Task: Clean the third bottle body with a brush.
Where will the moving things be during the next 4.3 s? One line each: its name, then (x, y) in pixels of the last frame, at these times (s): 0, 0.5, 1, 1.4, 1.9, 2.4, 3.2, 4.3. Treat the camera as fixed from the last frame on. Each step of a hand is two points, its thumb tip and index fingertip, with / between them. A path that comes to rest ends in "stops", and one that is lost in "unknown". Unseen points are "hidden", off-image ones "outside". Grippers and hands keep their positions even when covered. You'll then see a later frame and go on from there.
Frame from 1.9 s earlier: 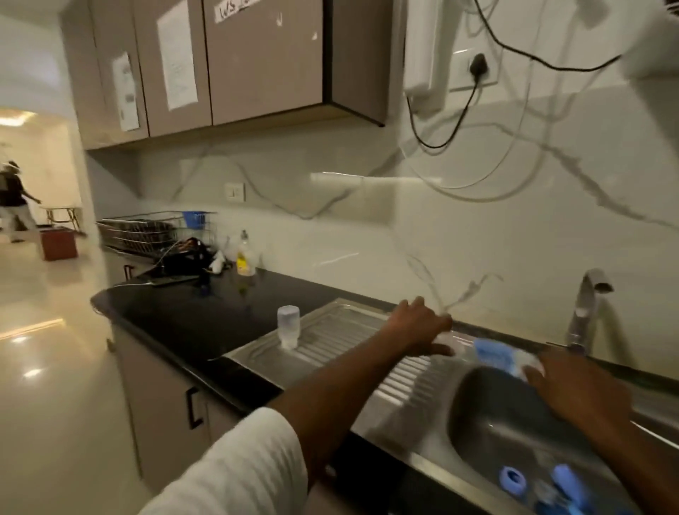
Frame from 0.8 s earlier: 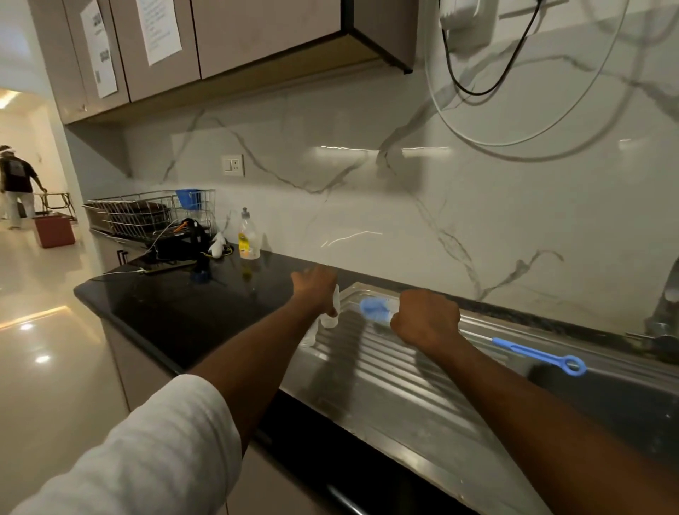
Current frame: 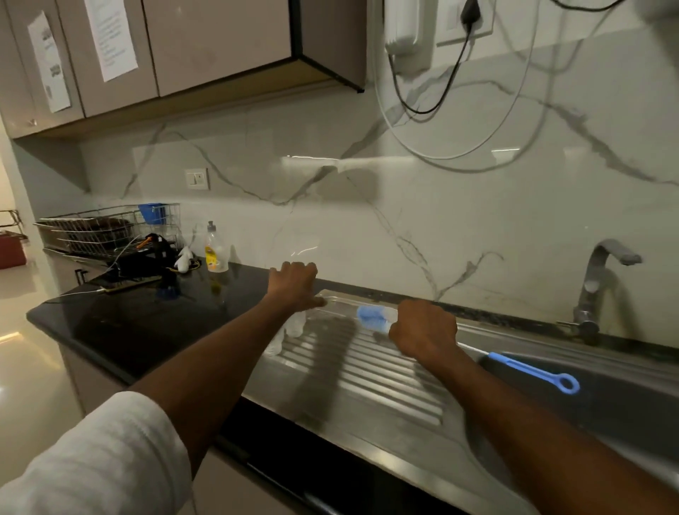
blue and white bottle brush: (463, 346) outside outside outside outside outside outside outside
clear printed baby bottle: hidden outside outside outside (621, 369) (606, 368) (626, 380) (626, 390)
left hand: (327, 301)/(311, 274) (485, 352)/(470, 327) (609, 501)/(614, 490) outside/(623, 509) (624, 383)/(591, 351) (610, 366)/(582, 351) (630, 392)/(612, 365) (631, 401)/(613, 371)
right hand: (374, 316)/(392, 326) (571, 349)/(579, 343) outside outside outside outside outside (670, 386)/(672, 372)

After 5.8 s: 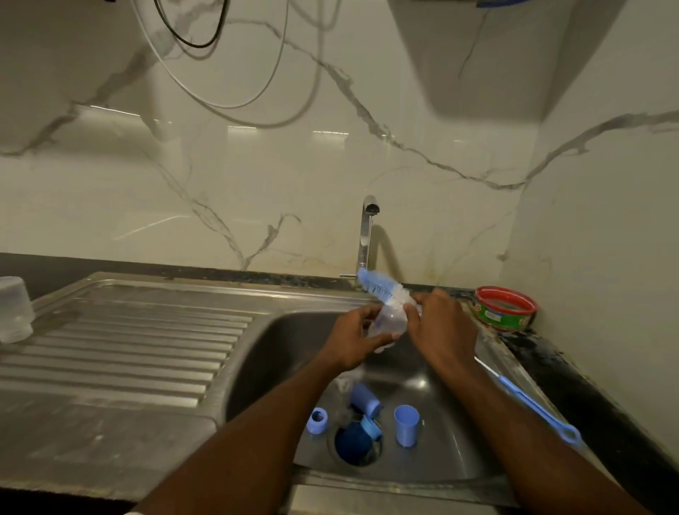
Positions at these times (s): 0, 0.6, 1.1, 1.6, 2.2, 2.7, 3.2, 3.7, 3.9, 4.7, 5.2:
clear printed baby bottle: (387, 324) (370, 321) (365, 309) (366, 314) (370, 313) (372, 316) (366, 313) (372, 314) (366, 314) (360, 304) (364, 321)
left hand: (395, 334)/(386, 311) (384, 332)/(372, 302) (370, 306)/(375, 307) (380, 315)/(376, 300) (372, 319)/(373, 307) (369, 321)/(371, 310) (366, 309)/(365, 305) (370, 316)/(369, 309) (362, 309)/(359, 308) (359, 314)/(354, 306) (370, 320)/(358, 304)
right hand: (406, 300)/(412, 291) (409, 309)/(411, 303) (407, 306)/(407, 302) (403, 310)/(400, 307) (412, 304)/(415, 302) (414, 307)/(418, 307) (406, 306)/(412, 306) (411, 309)/(416, 308) (398, 318)/(402, 312) (396, 323)/(399, 316) (407, 319)/(409, 307)

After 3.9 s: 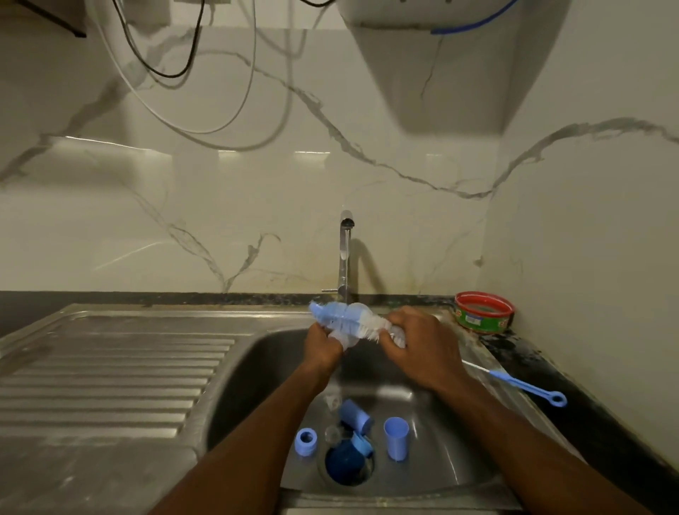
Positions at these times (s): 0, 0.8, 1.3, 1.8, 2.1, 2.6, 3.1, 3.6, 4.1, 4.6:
blue and white bottle brush: (446, 356) (445, 363) (455, 362) (461, 365) (452, 357) (462, 361) (459, 366) (463, 370) (448, 362) (462, 366)
left hand: (344, 323)/(342, 322) (342, 328)/(336, 320) (352, 333)/(340, 318) (348, 329)/(349, 320) (346, 330)/(337, 316) (350, 327)/(349, 325) (346, 327)/(328, 305) (349, 328)/(343, 317) (337, 327)/(328, 318) (351, 330)/(338, 315)
right hand: (378, 329)/(382, 323) (377, 335)/(380, 327) (388, 330)/(390, 317) (394, 319)/(398, 312) (386, 326)/(389, 316) (394, 316)/(401, 304) (387, 321)/(393, 313) (386, 328)/(393, 328) (375, 330)/(380, 324) (391, 321)/(397, 317)

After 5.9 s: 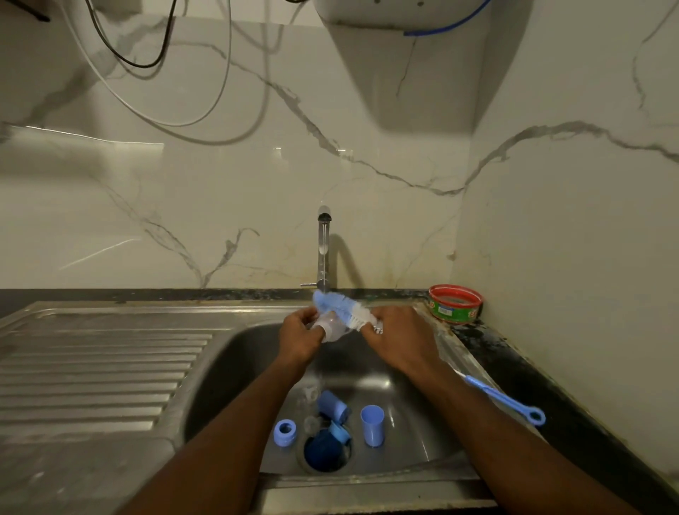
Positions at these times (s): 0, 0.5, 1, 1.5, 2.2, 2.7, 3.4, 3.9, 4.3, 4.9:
blue and white bottle brush: (435, 359) (425, 355) (431, 360) (402, 335) (412, 339) (413, 341) (426, 355) (427, 361) (420, 358) (418, 362)
left hand: (328, 325)/(322, 311) (329, 324)/(320, 307) (326, 322)/(329, 314) (354, 327)/(341, 303) (356, 335)/(349, 328) (359, 345)/(340, 322) (337, 343)/(318, 326) (337, 338)/(328, 327) (346, 342)/(333, 326) (339, 339)/(322, 322)
right hand: (363, 320)/(369, 320) (356, 325)/(363, 328) (365, 317)/(367, 313) (376, 321)/(382, 316) (353, 316)/(353, 301) (353, 323)/(352, 311) (369, 335)/(365, 330) (369, 333)/(365, 327) (361, 334)/(363, 326) (363, 332)/(354, 308)

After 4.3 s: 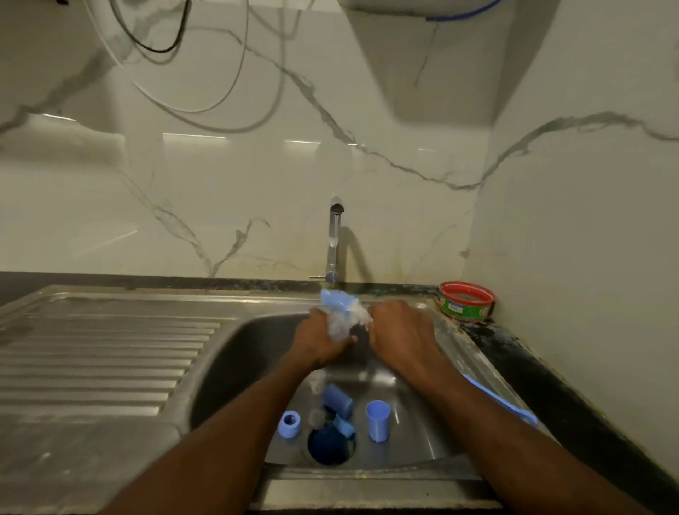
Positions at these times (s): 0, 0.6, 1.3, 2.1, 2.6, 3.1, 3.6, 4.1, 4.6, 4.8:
blue and white bottle brush: (430, 355) (428, 359) (422, 347) (430, 361) (438, 363) (445, 353) (405, 328) (430, 343) (467, 343) (467, 339)
clear printed baby bottle: (338, 324) (332, 322) (349, 324) (333, 328) (332, 326) (332, 311) (341, 317) (343, 330) (322, 334) (327, 336)
left hand: (354, 336)/(341, 319) (347, 332)/(330, 315) (358, 334)/(354, 322) (343, 347)/(323, 310) (345, 335)/(325, 314) (345, 309)/(330, 291) (355, 320)/(336, 298) (355, 315)/(337, 321) (319, 344)/(332, 316) (321, 343)/(337, 318)
right hand: (370, 328)/(372, 320) (372, 326)/(364, 302) (358, 312)/(359, 298) (364, 329)/(359, 309) (369, 321)/(367, 306) (381, 299)/(387, 314) (380, 302)/(385, 312) (363, 306)/(370, 297) (406, 306)/(408, 302) (404, 310)/(409, 306)

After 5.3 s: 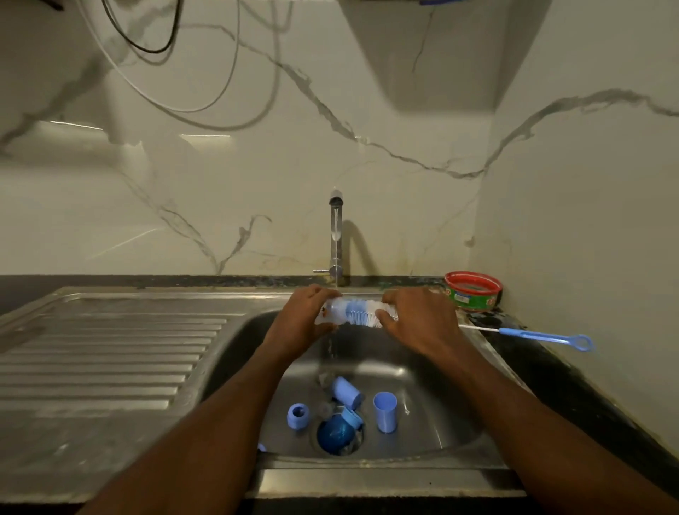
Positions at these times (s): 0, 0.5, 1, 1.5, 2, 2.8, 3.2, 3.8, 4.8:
blue and white bottle brush: (462, 326) (459, 337) (457, 335) (462, 340) (458, 335) (462, 327) (463, 332) (466, 329) (452, 334)
clear printed baby bottle: (332, 312) (344, 318) (340, 318) (336, 305) (330, 300) (340, 314) (333, 299) (347, 322) (348, 315)
left hand: (338, 325)/(337, 293) (340, 331)/(346, 297) (341, 328)/(345, 295) (338, 321)/(339, 287) (335, 317)/(333, 285) (346, 325)/(348, 292) (342, 315)/(337, 283) (350, 333)/(351, 300) (354, 339)/(351, 296)
right hand: (377, 305)/(383, 294) (375, 314)/(381, 303) (371, 313)/(376, 303) (377, 309)/(381, 302) (376, 310)/(380, 302) (387, 335)/(388, 306) (386, 333)/(391, 305) (390, 339)/(388, 311) (372, 314)/(377, 302)

